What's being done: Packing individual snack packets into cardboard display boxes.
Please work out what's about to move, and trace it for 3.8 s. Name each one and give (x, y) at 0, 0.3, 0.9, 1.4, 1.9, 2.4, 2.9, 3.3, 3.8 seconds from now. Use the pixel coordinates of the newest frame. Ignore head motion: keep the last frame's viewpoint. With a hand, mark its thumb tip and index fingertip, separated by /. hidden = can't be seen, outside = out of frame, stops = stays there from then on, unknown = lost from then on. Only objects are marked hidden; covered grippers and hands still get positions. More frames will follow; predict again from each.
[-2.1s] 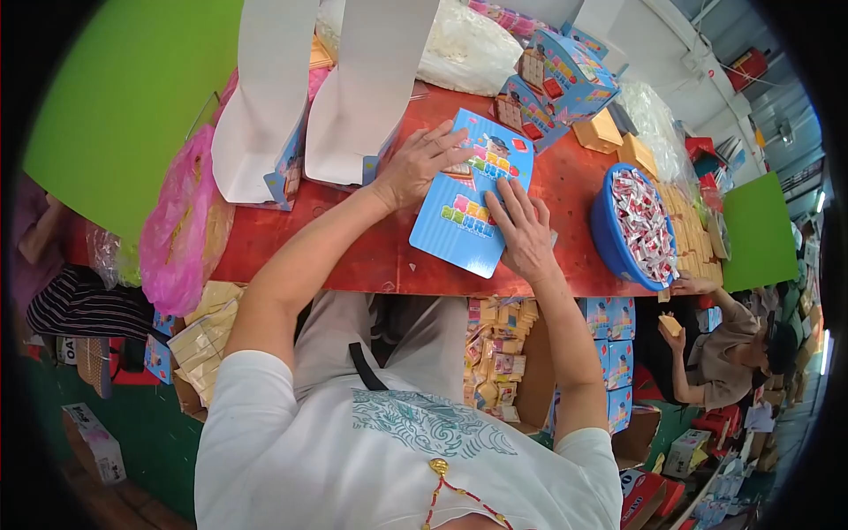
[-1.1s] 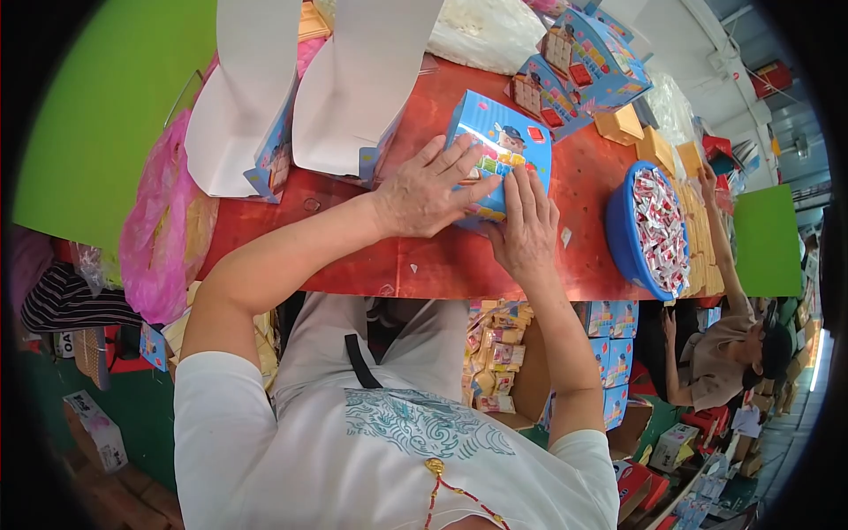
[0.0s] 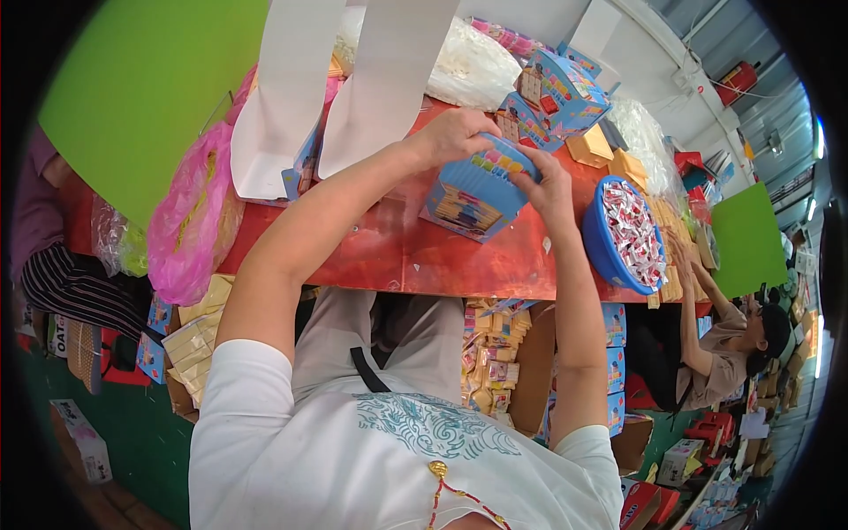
blue printed display box: (480, 188) (479, 189) (477, 184) (485, 182) (491, 177) (483, 173) (482, 174) (498, 182) (485, 174)
left hand: (490, 147)/(500, 138) (486, 148)/(497, 138) (463, 167)/(497, 143) (462, 160)/(495, 136) (466, 176)/(484, 153) (488, 236)/(492, 218) (487, 230)/(492, 218) (490, 161)/(500, 123) (456, 161)/(487, 139)
right hand: (512, 176)/(519, 146) (514, 174)/(516, 146) (513, 180)/(513, 144) (517, 203)/(521, 206) (513, 198)/(515, 197) (511, 197)/(514, 201) (506, 202)/(510, 201) (510, 206)/(515, 202) (488, 214)/(492, 197)

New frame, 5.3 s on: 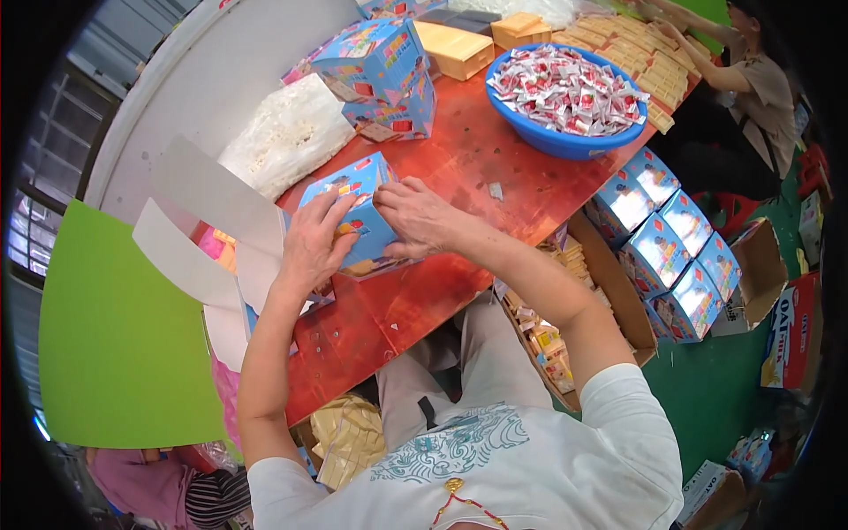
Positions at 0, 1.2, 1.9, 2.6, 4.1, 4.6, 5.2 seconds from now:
blue printed display box: (355, 215) (359, 223) (367, 219) (365, 219) (365, 220) (367, 220) (383, 206)
left hand: (352, 237)/(352, 196) (330, 256)/(302, 238) (335, 254)/(314, 233) (346, 257)/(318, 231) (352, 261)/(332, 249) (354, 258)/(331, 246) (333, 227)/(320, 218)
right hand: (389, 254)/(384, 213) (352, 241)/(340, 196) (319, 249)/(320, 234) (313, 236)/(323, 228) (329, 237)/(327, 230) (325, 230)/(306, 209) (340, 186)/(338, 156)

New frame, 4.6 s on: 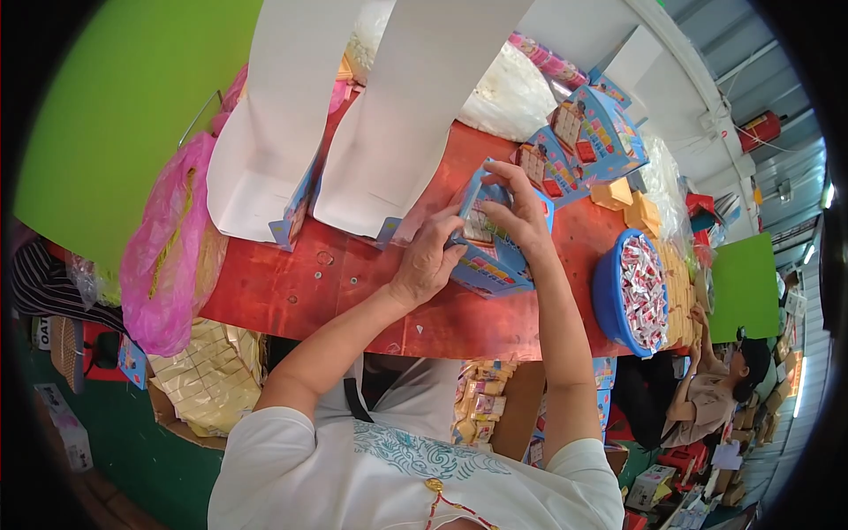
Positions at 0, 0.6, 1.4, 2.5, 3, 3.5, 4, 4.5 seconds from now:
blue printed display box: (501, 235) (506, 231) (493, 234) (487, 235) (563, 249) (687, 118) (628, 104) (628, 104)
left hand: (461, 247)/(461, 220) (483, 211)/(460, 177) (477, 199)/(473, 179) (480, 219)/(482, 179) (548, 262)/(551, 196) (690, 87)/(686, 80) (605, 44)/(593, 46) (464, 328)/(481, 300)
right hand: (482, 209)/(484, 170) (510, 184)/(522, 157) (489, 196)/(507, 167) (511, 230)/(539, 199) (559, 298)/(557, 268) (724, 142)/(703, 131) (683, 148)/(665, 134) (448, 364)/(442, 365)

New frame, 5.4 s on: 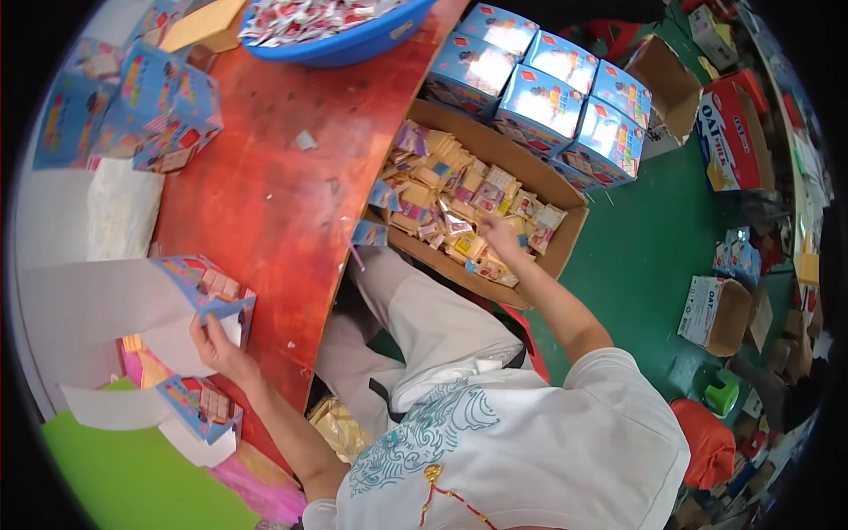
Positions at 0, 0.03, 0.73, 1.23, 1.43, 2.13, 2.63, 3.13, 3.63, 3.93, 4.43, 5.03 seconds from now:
stack of yellow snack packets: hidden hidden (487, 198) (499, 198) (490, 212) (435, 232) (436, 233) (432, 242) (421, 236) (433, 238) (443, 232) (449, 230)
left hand: (208, 314)/(205, 304) (207, 317)/(200, 308) (466, 241)/(470, 230) (453, 237)/(453, 227) (458, 227)/(453, 218) (422, 221)/(416, 214) (424, 220)/(422, 213) (418, 228)/(417, 221) (409, 227)/(401, 220) (414, 223)/(416, 216) (435, 218)/(427, 209) (442, 219)/(434, 207)
right hand: (478, 227)/(481, 225) (484, 221)/(487, 221) (491, 204)/(510, 205) (481, 205)/(510, 190) (485, 220)/(488, 205) (461, 191)/(483, 198) (466, 206)/(487, 192) (453, 209)/(469, 209) (446, 205)/(480, 195) (477, 213)/(473, 197) (469, 226)/(457, 223) (501, 218)/(514, 226)

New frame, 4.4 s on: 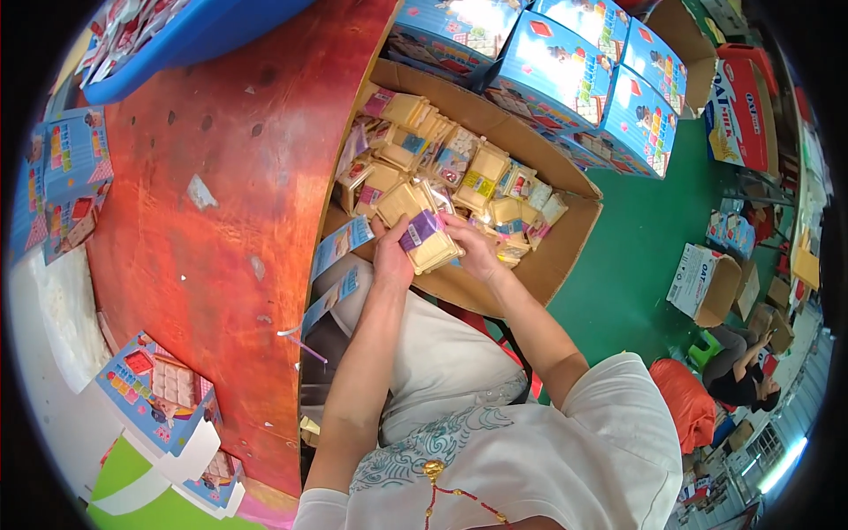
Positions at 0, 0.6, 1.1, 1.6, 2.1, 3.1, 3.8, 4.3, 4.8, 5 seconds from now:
stack of yellow snack packets: (417, 227) (425, 225) (408, 217) (430, 218) (425, 218) (405, 217) (408, 228) (430, 234) (447, 282) (423, 314)
left hand: (405, 216)/(394, 200) (415, 218)/(403, 198) (404, 212)/(398, 199) (406, 215)/(399, 195) (415, 215)/(404, 192) (408, 213)/(392, 199) (401, 220)/(399, 207) (425, 232)/(425, 207) (418, 269)/(447, 248) (404, 320)/(426, 278)
right hand: (451, 223)/(434, 215) (485, 188)/(500, 195) (414, 253)/(429, 208) (462, 226)/(452, 204) (446, 234)/(443, 217) (440, 226)/(448, 208) (477, 180)/(497, 175) (499, 195)/(499, 181) (495, 309)/(475, 302) (490, 350)/(467, 341)

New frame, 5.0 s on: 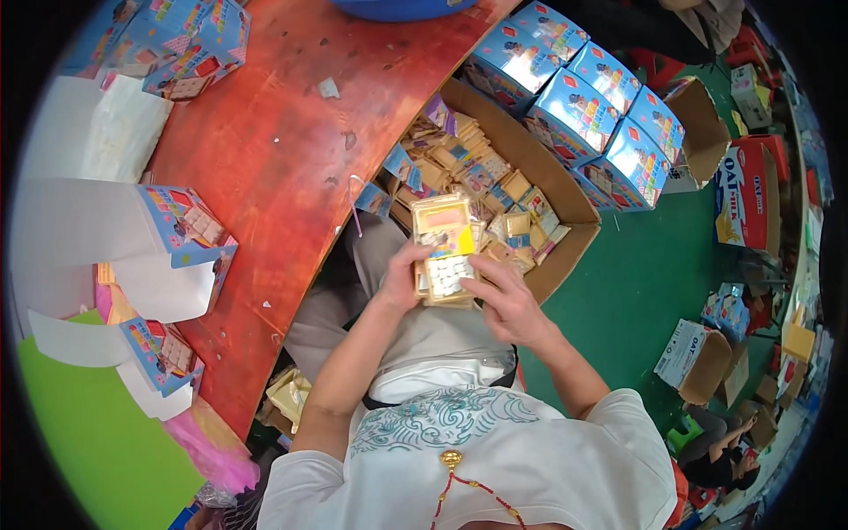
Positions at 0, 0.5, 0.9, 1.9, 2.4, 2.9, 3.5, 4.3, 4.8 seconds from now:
stack of yellow snack packets: (445, 249) (445, 284) (435, 306) (255, 184) (247, 194) stops
left hand: (429, 249)/(452, 231) (434, 320)/(419, 253) (433, 341)/(411, 276) (254, 204)/(226, 179) (260, 267)/(220, 244) (430, 300)/(429, 276) (416, 318)/(413, 291) (458, 236)/(459, 225) (460, 233)/(463, 221)
right hand: (492, 297)/(478, 274) (448, 321)/(461, 261) (440, 336)/(444, 274) (261, 177)/(282, 144) (520, 231)/(522, 227) (400, 209)/(398, 214) (502, 212)/(501, 207) (491, 241)/(491, 236) (519, 228)/(518, 223)

